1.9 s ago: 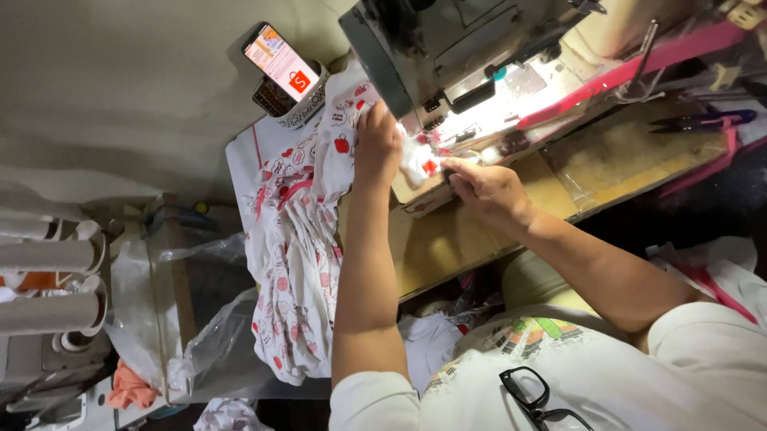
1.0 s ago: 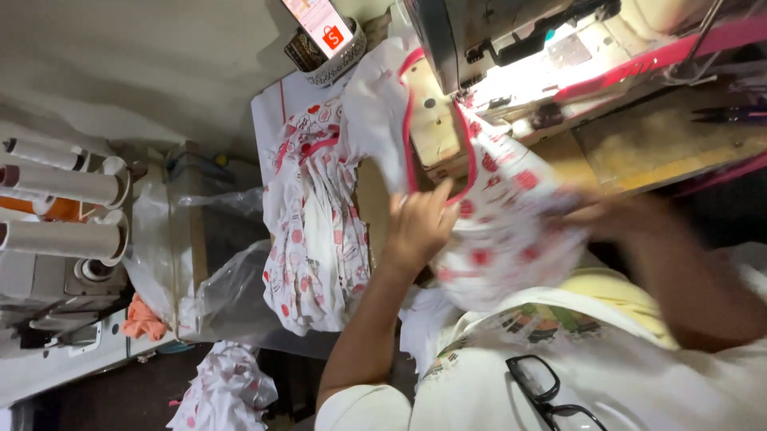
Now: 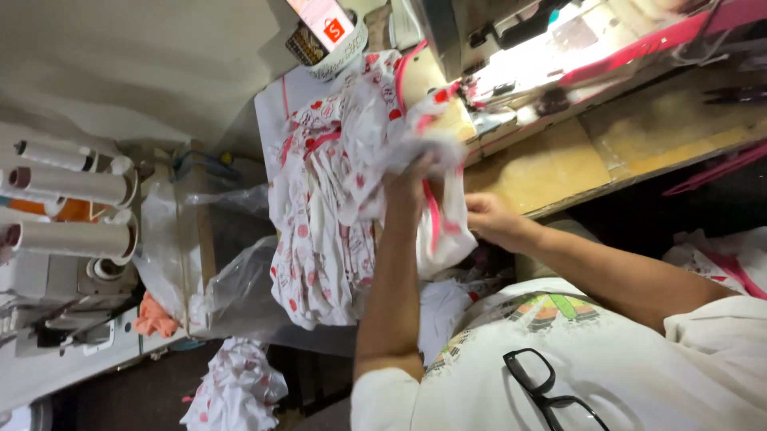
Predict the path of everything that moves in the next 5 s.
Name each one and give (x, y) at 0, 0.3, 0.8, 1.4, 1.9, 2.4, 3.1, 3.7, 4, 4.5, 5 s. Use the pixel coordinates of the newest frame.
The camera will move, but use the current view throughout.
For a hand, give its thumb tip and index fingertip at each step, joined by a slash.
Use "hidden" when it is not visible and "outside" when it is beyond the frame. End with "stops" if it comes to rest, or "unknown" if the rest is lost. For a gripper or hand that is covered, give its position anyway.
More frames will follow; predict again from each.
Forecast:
white garment piece with red print: (413, 180) (415, 160) (469, 177) (473, 151) (458, 165) (462, 148) (404, 107) (417, 90) (395, 108) stops
white garment piece with red print: hidden hidden hidden hidden hidden hidden hidden (317, 208) (314, 222) (329, 260) (388, 262)
left hand: (417, 168)/(421, 161) (460, 136)/(471, 113) (472, 143)/(463, 121) (487, 172)/(475, 132) (438, 99)/(431, 88) (455, 211)/(461, 205) (388, 134)/(379, 103) (280, 192)/(277, 189) (298, 222)/(288, 207) (254, 195)/(253, 193) (372, 211)/(371, 199)
right hand: (450, 224)/(443, 216) (476, 180)/(461, 182) (551, 196)/(533, 196) (539, 193)/(531, 191) (501, 186)/(502, 194) (514, 168)/(509, 143) (431, 212)/(423, 196) (383, 169)/(369, 147) (335, 204)/(326, 161) (413, 236)/(398, 226) (459, 258)/(449, 252)

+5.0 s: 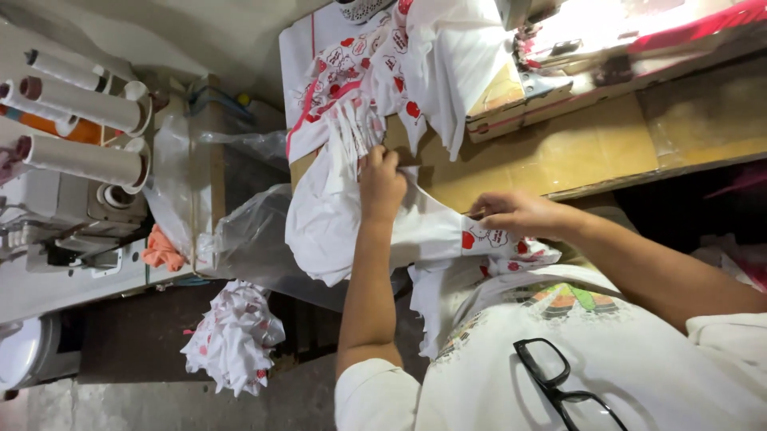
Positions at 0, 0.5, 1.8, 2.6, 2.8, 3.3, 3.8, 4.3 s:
white garment piece with red print: (407, 225) (475, 149) (496, 128) (510, 105) (534, 147) (513, 128) (491, 93) (462, 60)
left hand: (395, 172)/(397, 158) (493, 82)/(498, 57) (478, 170)/(476, 149) (509, 203)/(521, 202) (501, 201)/(510, 205) (484, 188)/(495, 184) (490, 43)/(481, 39) (507, 82)/(510, 56)
right hand: (485, 230)/(474, 223) (528, 192)/(517, 179) (556, 159)/(552, 166) (564, 179)/(555, 159) (685, 168)/(681, 157) (551, 133)/(549, 149) (548, 129)/(544, 145) (545, 116)/(544, 85)

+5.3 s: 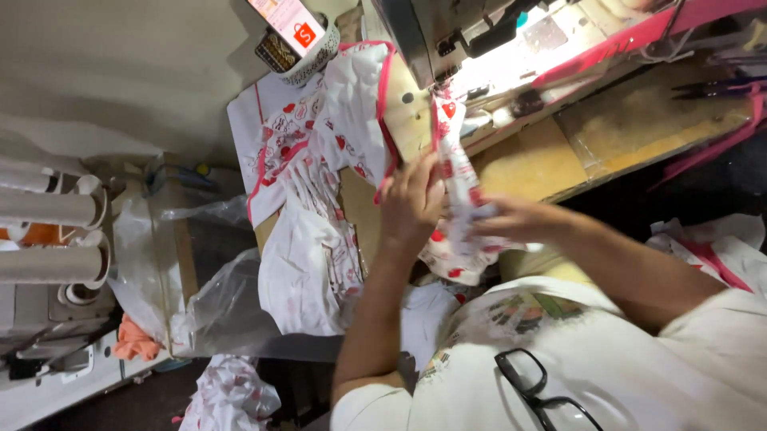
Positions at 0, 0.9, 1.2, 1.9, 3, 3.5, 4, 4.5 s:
white garment piece with red print: (441, 186) (370, 209) (393, 175) (415, 177) (435, 169) (432, 164) (440, 178) (422, 167)
left hand: (437, 191)/(437, 168) (396, 263)/(380, 238) (427, 165)/(420, 152) (459, 171)/(473, 160) (421, 133)/(414, 106) (469, 198)/(443, 170) (444, 232)/(439, 227) (404, 156)/(408, 165)
right hand: (469, 225)/(459, 231) (431, 252)/(423, 226) (446, 212)/(439, 204) (495, 190)/(491, 194) (488, 189)/(481, 188) (475, 176)/(478, 177) (483, 187)/(484, 163) (476, 147)/(459, 132)

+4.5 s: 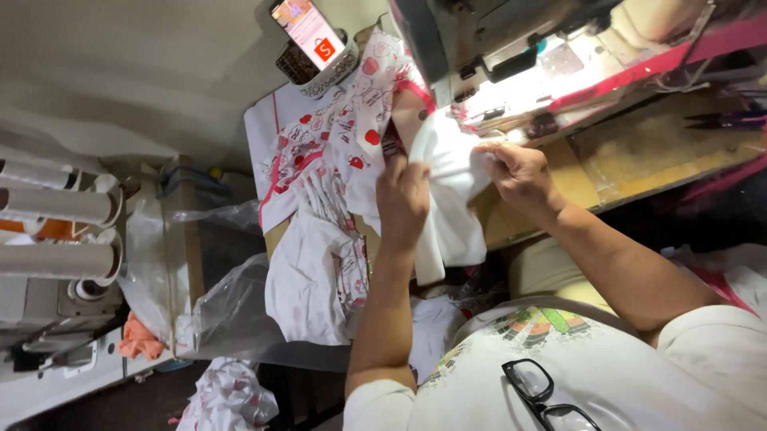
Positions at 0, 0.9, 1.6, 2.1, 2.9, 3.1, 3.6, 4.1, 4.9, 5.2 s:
white garment piece with red print: (437, 180) (404, 129) (376, 84) (376, 84) (376, 84) (376, 84) hidden hidden hidden hidden
white garment piece with red print: hidden (302, 257) (307, 313) (431, 214) (437, 195) (446, 207) (466, 202) (437, 155) (476, 194) (475, 192)
left hand: (420, 168)/(424, 176) (282, 247)/(278, 238) (220, 313)/(218, 299) (407, 129)/(413, 132) (412, 112)/(406, 116) (436, 150)/(442, 135) (461, 150)/(451, 132) (416, 151)/(397, 135) (445, 248)/(455, 252) (442, 241)/(458, 243)
right hand: (491, 162)/(475, 147) (375, 194)/(361, 168) (382, 246)/(352, 226) (491, 241)/(474, 224) (490, 224)/(491, 227) (494, 221)/(493, 227) (516, 209)/(511, 217) (497, 202)/(495, 209) (598, 215)/(600, 213) (509, 166)/(515, 174)

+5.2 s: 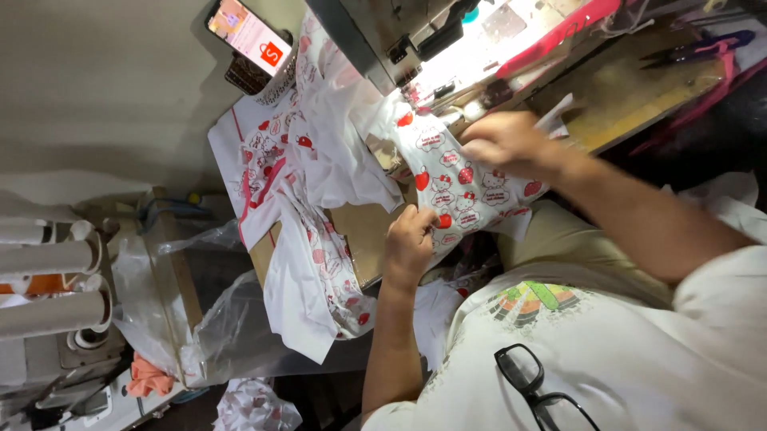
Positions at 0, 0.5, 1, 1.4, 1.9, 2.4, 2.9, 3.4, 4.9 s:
white garment piece with red print: (443, 174) (411, 173) (370, 138) (345, 124) (331, 89) (440, 186) (328, 198) (342, 178) (377, 163)
left hand: (420, 229)/(436, 227) (376, 146)/(375, 145) (419, 141)/(410, 133) (390, 116)/(385, 97) (347, 113)/(342, 108) (414, 206)/(407, 177) (442, 232)/(450, 218) (318, 227)/(315, 221) (416, 150)/(417, 115)
right hand: (472, 142)/(480, 148) (457, 166)/(459, 179) (453, 165)/(447, 161) (440, 149)/(426, 129) (447, 163)/(431, 139) (506, 208)/(500, 212) (374, 232)/(363, 225) (408, 252)/(385, 229) (442, 189)/(427, 130)

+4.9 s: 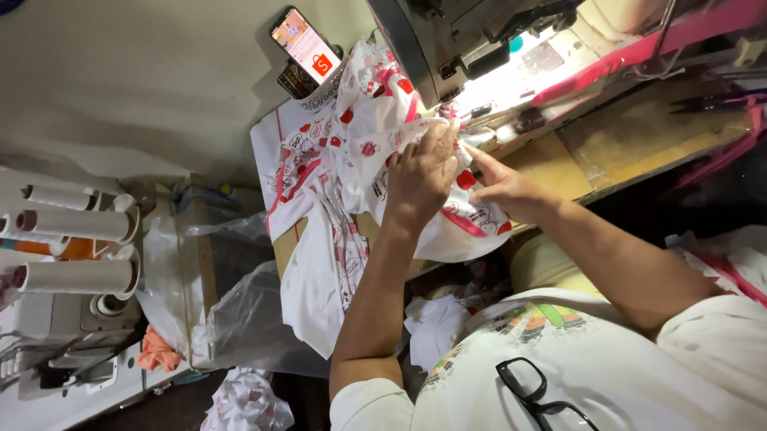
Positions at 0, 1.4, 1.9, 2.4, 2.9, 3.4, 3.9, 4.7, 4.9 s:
white garment piece with red print: (413, 168) (434, 159) (457, 189) (447, 172) (430, 159) (382, 148) (371, 148) (344, 167) (344, 167)
white garment piece with red print: hidden hidden hidden hidden hidden (302, 283) (306, 262) (285, 263) (341, 265)
left hand: (453, 159)/(458, 127) (463, 181)/(463, 174) (443, 148)/(435, 129) (446, 167)/(424, 144) (407, 175)/(417, 168) (389, 181)/(374, 150) (308, 276)/(306, 274) (220, 310)/(214, 301) (268, 273)/(271, 270)
right hand: (472, 199)/(464, 143) (518, 187)/(514, 189) (516, 224)/(512, 229) (491, 194)/(483, 170) (480, 157)/(466, 143) (422, 186)/(415, 179) (366, 193)/(366, 166) (371, 219)/(337, 208) (451, 206)/(425, 191)

